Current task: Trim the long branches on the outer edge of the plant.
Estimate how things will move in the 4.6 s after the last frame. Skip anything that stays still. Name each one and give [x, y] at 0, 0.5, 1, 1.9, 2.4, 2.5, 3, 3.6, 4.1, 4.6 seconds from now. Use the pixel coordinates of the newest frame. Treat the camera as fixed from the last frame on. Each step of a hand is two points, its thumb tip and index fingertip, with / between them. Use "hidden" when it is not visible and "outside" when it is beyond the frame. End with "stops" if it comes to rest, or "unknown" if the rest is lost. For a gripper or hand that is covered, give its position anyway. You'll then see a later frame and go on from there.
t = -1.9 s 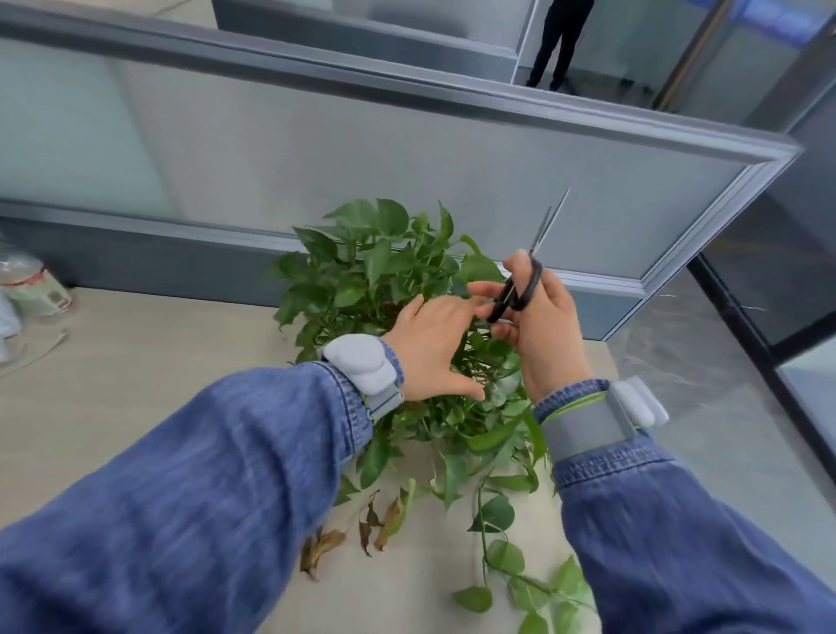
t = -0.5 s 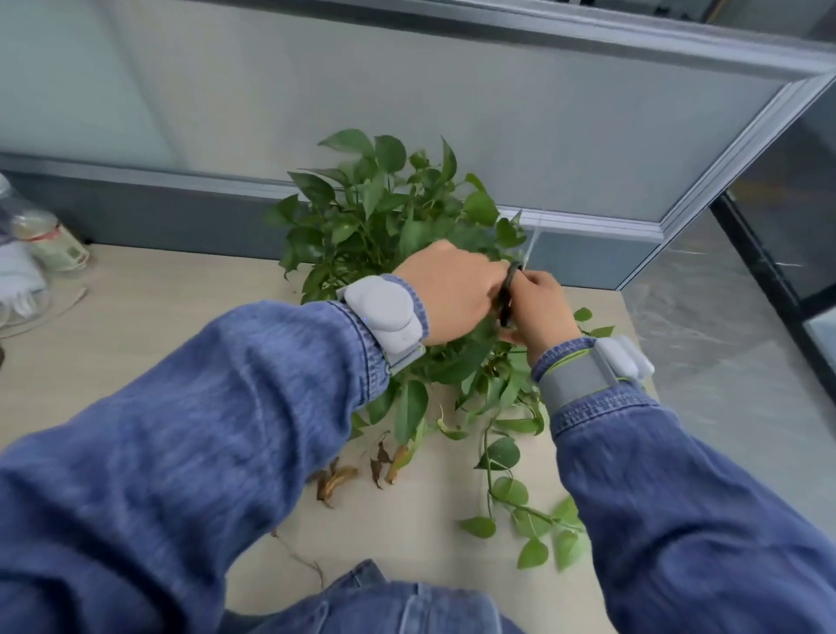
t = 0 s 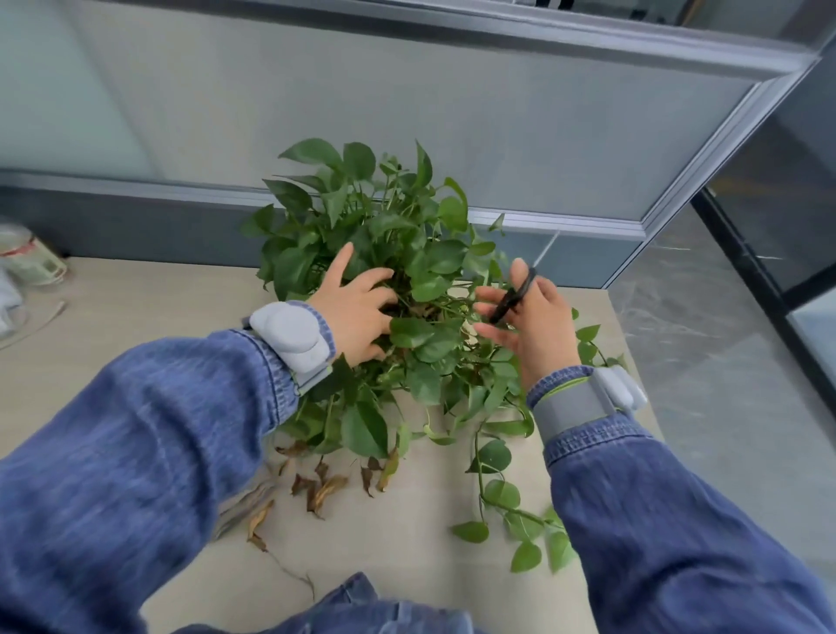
black-handled scissors: [522, 281] [489, 281] [508, 293] [446, 336] [435, 340] [433, 338] [440, 344] [488, 324] [479, 341] [474, 357]
left hand: [388, 350]/[387, 333] [405, 330]/[418, 336] [418, 274]/[432, 277] [401, 274]/[401, 281] [399, 273]/[398, 281] [398, 272]/[397, 280] [394, 268]/[394, 278] [425, 304]/[446, 320] [422, 308]/[431, 293] [408, 295]/[414, 290]
right hand: [513, 263]/[506, 276] [472, 274]/[470, 283] [491, 284]/[486, 294] [432, 358]/[447, 347] [438, 351]/[442, 331] [434, 348]/[440, 327] [445, 344]/[443, 338] [470, 338]/[472, 326] [464, 356]/[470, 341] [460, 371]/[464, 364]

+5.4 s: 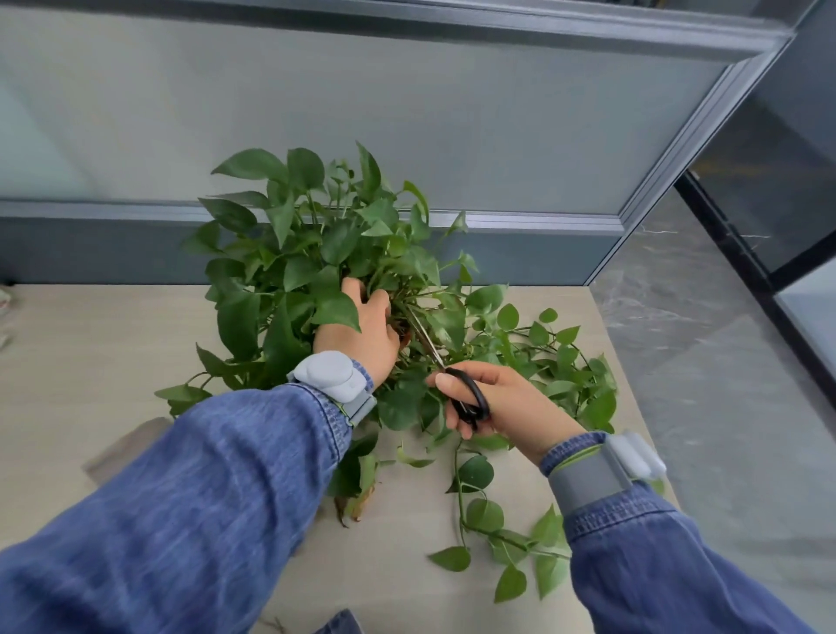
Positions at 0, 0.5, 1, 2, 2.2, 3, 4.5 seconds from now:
black-handled scissors: [447, 373] [430, 373] [425, 364] [434, 354] [440, 367] [459, 347] [438, 341]
left hand: [381, 329]/[377, 318] [362, 300]/[360, 301] [359, 293]/[359, 302] [381, 304]/[373, 313] [383, 306]/[366, 317] [389, 300]/[368, 331] [368, 313]/[369, 323]
right hand: [435, 380]/[429, 387] [426, 372]/[406, 390] [423, 352]/[396, 377] [435, 342]/[412, 366] [442, 360]/[412, 386] [462, 342]/[428, 364] [431, 343]/[418, 361]

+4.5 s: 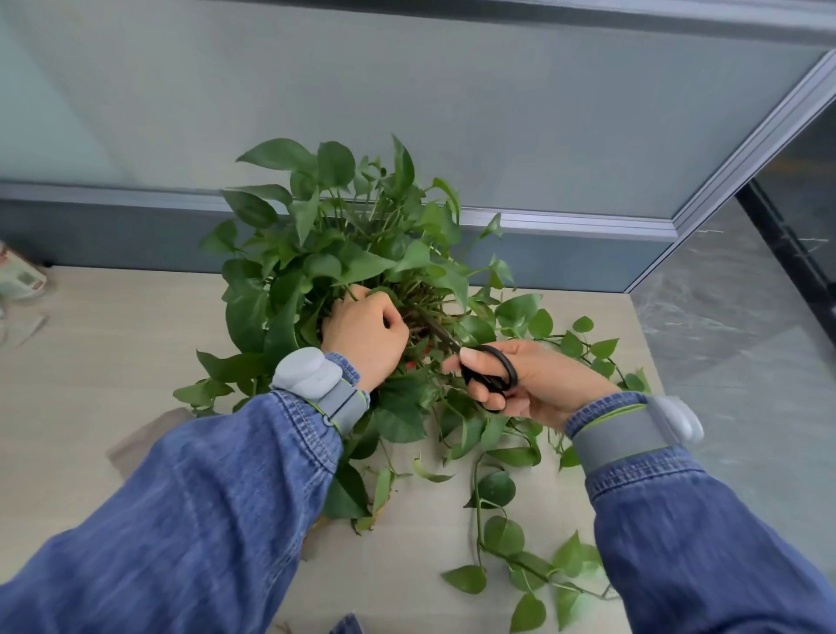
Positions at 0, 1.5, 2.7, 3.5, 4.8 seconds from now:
black-handled scissors: [466, 354] [467, 363] [508, 372] [491, 362] [447, 352]
left hand: [392, 319]/[393, 329] [410, 324]/[411, 328] [442, 352]/[447, 320] [457, 269]/[432, 266] [403, 289]/[396, 304]
right hand: [459, 357]/[443, 374] [459, 366]/[445, 384] [485, 377]/[488, 381] [475, 357]/[469, 370] [441, 343]/[427, 367]

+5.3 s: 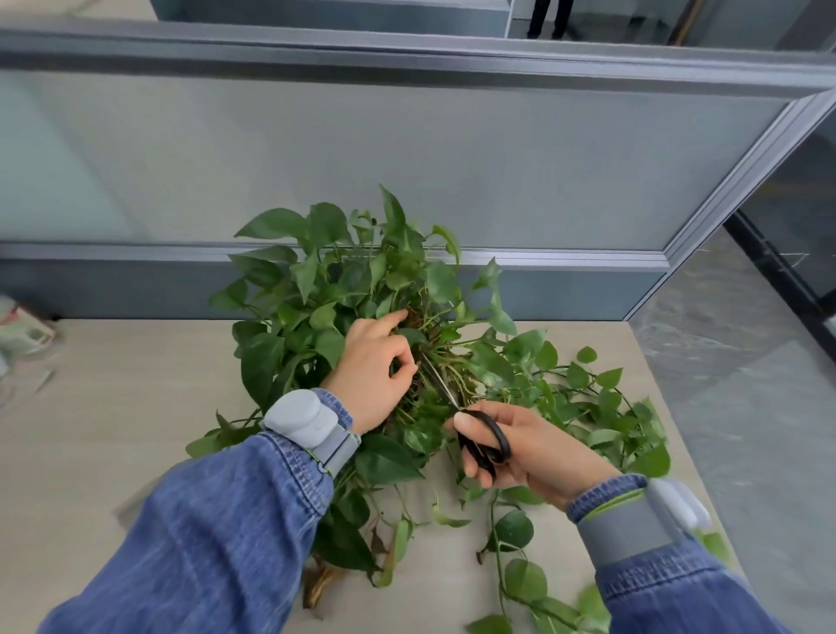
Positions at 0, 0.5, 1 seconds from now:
black-handled scissors: [464, 418] [466, 391] [481, 413]
right hand: [449, 419]/[447, 432] [443, 392]/[449, 409] [470, 419]/[460, 427]

